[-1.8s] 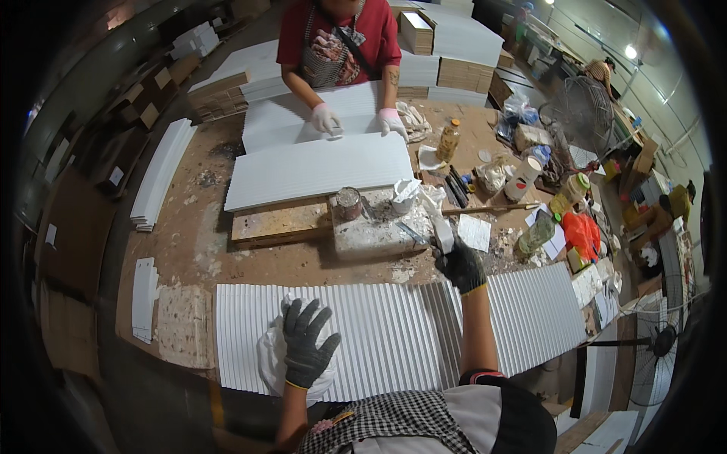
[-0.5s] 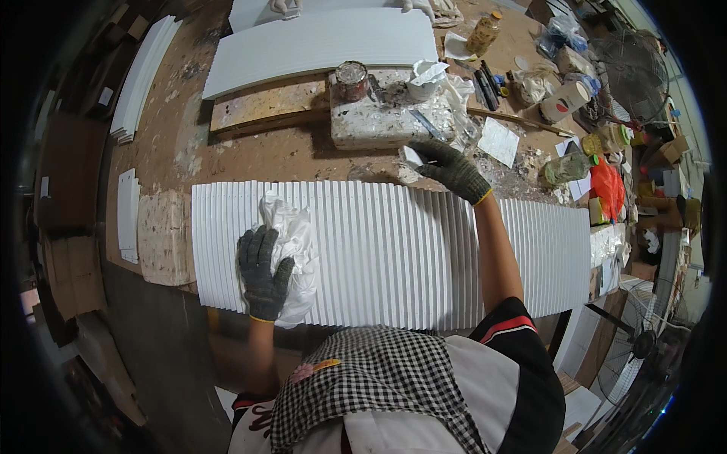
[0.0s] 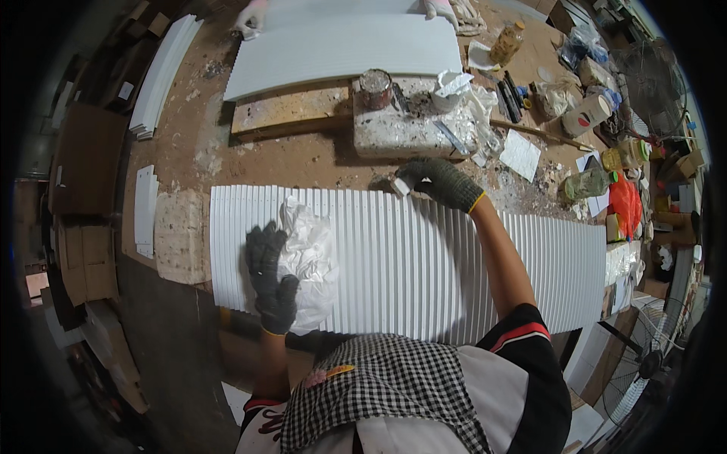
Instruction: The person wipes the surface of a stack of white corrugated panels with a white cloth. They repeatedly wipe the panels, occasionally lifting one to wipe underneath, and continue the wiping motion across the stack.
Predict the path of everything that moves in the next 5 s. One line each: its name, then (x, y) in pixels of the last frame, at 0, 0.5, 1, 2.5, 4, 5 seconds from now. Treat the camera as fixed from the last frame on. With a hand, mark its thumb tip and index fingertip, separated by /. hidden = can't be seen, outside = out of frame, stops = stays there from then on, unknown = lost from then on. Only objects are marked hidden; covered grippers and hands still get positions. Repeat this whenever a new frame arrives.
white cloth: (304, 263) (293, 273) (303, 263) (304, 274) (279, 270) (384, 257)
small white applicator block: (400, 186) (401, 184) (397, 186) (412, 297) (323, 311) (247, 251)
left hand: (298, 273)/(282, 232) (229, 269)/(229, 212) (302, 257)/(284, 232) (296, 250)/(285, 230) (317, 331)/(318, 304) (256, 265)/(240, 254)
right hand: (414, 187)/(398, 173) (415, 186)/(401, 171) (411, 196)/(400, 175) (414, 301)/(413, 294) (313, 333)/(332, 296) (417, 222)/(426, 220)

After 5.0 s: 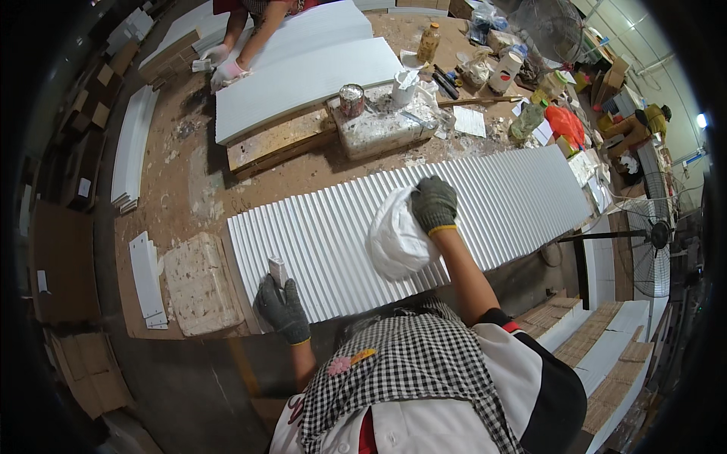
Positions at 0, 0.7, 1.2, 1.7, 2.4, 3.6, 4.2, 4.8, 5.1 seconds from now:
white cloth: (400, 233) (392, 223) (410, 245) (392, 194) (384, 183) (440, 275) (361, 235) (362, 223) (359, 224)
small white applicator block: (277, 270) (278, 269) (280, 269) (282, 268) (285, 267) (271, 260) (387, 237) (492, 213) (466, 181)
left hand: (290, 281)/(270, 277) (288, 281)/(267, 277) (291, 283)/(269, 277) (293, 279)/(273, 277) (296, 279)/(276, 276) (282, 270)/(265, 258) (375, 263)/(360, 240) (386, 246)/(371, 226) (380, 245)/(368, 229)
right hand: (416, 191)/(421, 189) (402, 188)/(404, 186) (428, 214)/(432, 212) (410, 164)/(411, 160) (400, 156)/(399, 138) (448, 271)/(449, 264) (404, 272)/(403, 236) (492, 218)/(490, 200) (467, 189)/(465, 173)

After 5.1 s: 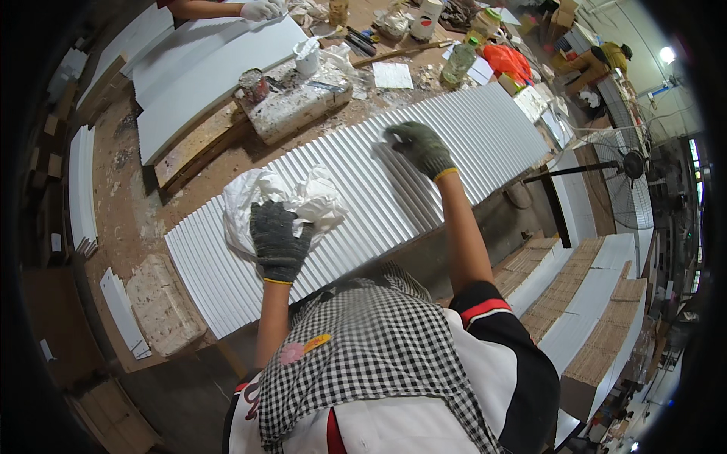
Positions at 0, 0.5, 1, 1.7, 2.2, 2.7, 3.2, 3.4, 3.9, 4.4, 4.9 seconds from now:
small white applicator block: (391, 137) (457, 240) (459, 233) (371, 112) (429, 166) (400, 132) (467, 212) (426, 161) (300, 163) (287, 169) (290, 169)
left hand: (308, 225)/(291, 212) (304, 224)/(289, 213) (305, 224)/(288, 214) (306, 228)/(291, 214) (310, 230)/(292, 217) (313, 224)/(296, 215) (312, 225)/(295, 214) (313, 232)/(292, 210) (315, 176)/(292, 166) (297, 178)/(275, 174) (302, 180)/(278, 174)
right hand: (394, 146)/(387, 130) (461, 242)/(454, 228) (467, 234)/(458, 223) (375, 118)/(367, 115) (438, 170)/(429, 161) (408, 138)/(401, 129) (473, 222)/(469, 207) (436, 167)/(428, 157) (305, 177)/(291, 157) (295, 66)/(296, 65) (309, 36)/(306, 34)

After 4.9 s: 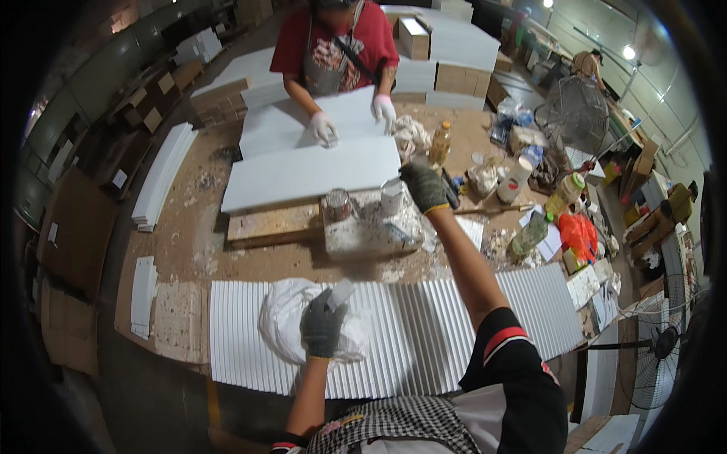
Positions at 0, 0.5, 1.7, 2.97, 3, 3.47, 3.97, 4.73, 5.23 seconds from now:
white cloth: (309, 320) (309, 320) (309, 320) (309, 320) (309, 320) (309, 320) (309, 320) (309, 320) (326, 323)
small white applicator block: (340, 294) (242, 283) (331, 272) (356, 242) (357, 240) (349, 248) (340, 257) (349, 288) (484, 320)
thin white-coated spatula: (394, 182) (395, 188) (419, 199) (382, 234) (385, 231) (376, 244) (372, 251) (389, 212) (399, 189)
left hand: (345, 307)/(328, 292) (247, 309)/(252, 263) (330, 288)/(317, 264) (361, 253)/(344, 237) (361, 253)/(344, 237) (358, 255)/(342, 240) (347, 269)/(328, 254) (355, 302)/(336, 284) (352, 334)/(337, 314)
right hand: (402, 176)/(401, 172) (399, 184)/(395, 180) (431, 200)/(430, 201) (401, 246)/(400, 247) (403, 244)/(402, 245) (400, 258)/(399, 258) (390, 246)/(391, 247) (406, 251)/(399, 244) (489, 329)/(479, 307)

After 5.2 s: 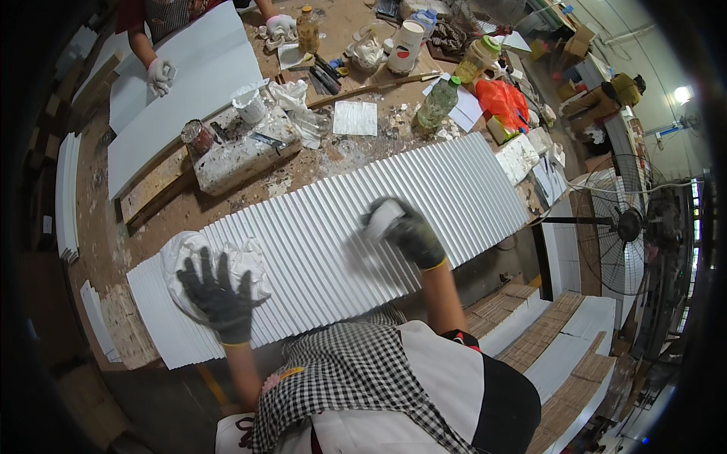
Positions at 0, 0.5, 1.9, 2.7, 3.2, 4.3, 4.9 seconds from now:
white cloth: (214, 272) (213, 272) (213, 275) (201, 298) (174, 368) stops
small white applicator block: (383, 219) (384, 157) (436, 256) (347, 292) (321, 297) hidden hidden
left hand: (245, 274)/(223, 257) (228, 274)/(211, 264) (229, 270)/(212, 263) (247, 250)/(229, 231) (190, 302)/(140, 239) (222, 378)/(240, 293) (216, 378)/(226, 309)
right hand: (391, 229)/(374, 203) (385, 170)/(379, 154) (440, 261)/(434, 246) (348, 310)/(347, 286) (331, 310)/(321, 290) stops

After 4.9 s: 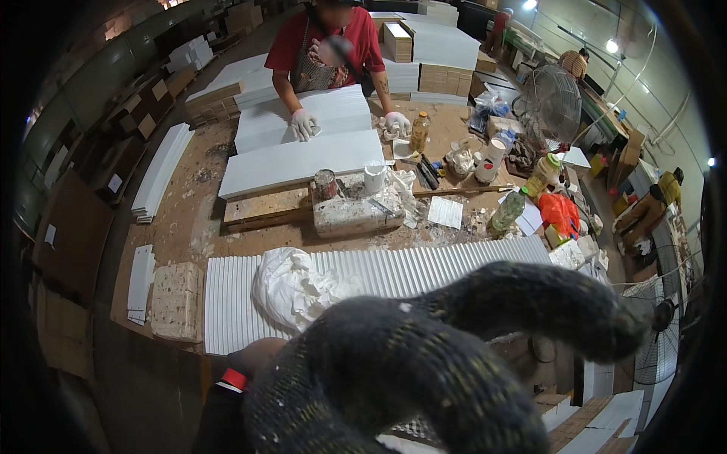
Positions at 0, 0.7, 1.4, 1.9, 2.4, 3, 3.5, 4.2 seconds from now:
small white applicator block: hidden (403, 332) (406, 330) hidden hidden hidden hidden (402, 309)
left hand: (345, 316)/(377, 271) (198, 74)/(222, 49) (306, 262)/(415, 111) (476, 415)/(584, 322) (450, 409)/(552, 339) (410, 383)/(508, 313) (355, 275)/(418, 237) (351, 360)/(357, 339)

